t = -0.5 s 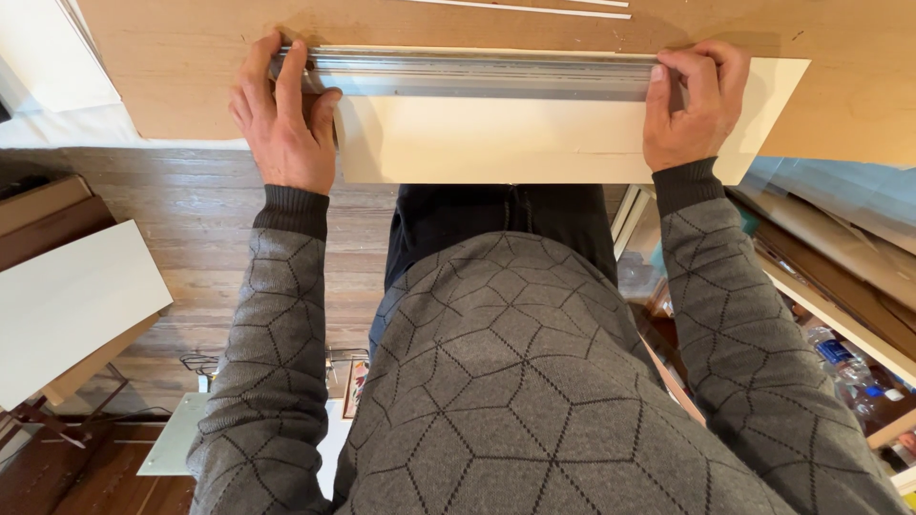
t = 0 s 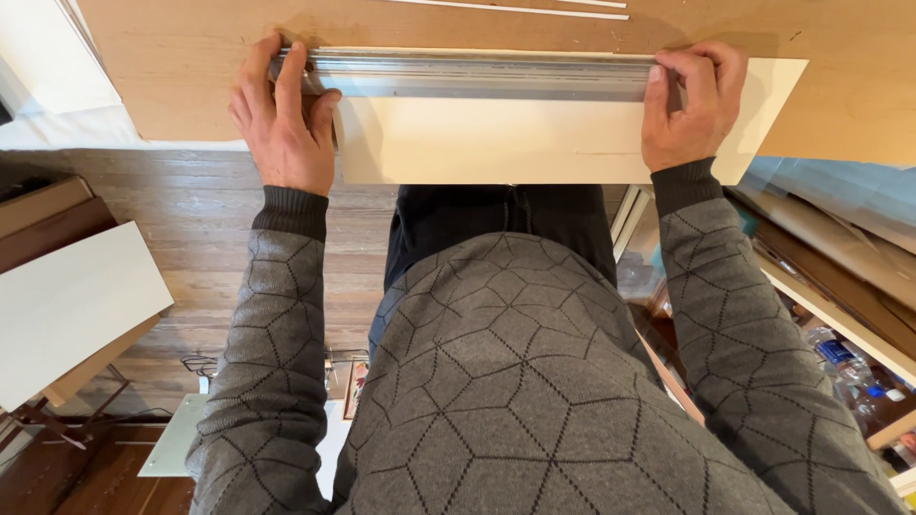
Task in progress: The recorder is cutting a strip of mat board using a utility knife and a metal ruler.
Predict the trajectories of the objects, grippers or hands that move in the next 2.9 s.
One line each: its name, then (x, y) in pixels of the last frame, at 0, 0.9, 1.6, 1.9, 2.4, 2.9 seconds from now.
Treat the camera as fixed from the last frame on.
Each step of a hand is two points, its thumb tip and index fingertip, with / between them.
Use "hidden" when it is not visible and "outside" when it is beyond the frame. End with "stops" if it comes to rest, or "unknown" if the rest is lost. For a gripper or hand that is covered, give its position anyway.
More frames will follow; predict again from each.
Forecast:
right hand: (659, 67)/(665, 59) (659, 72)/(664, 60) (646, 71)/(650, 64) (637, 77)/(649, 60) (612, 101)/(641, 67) (608, 102)/(641, 67)

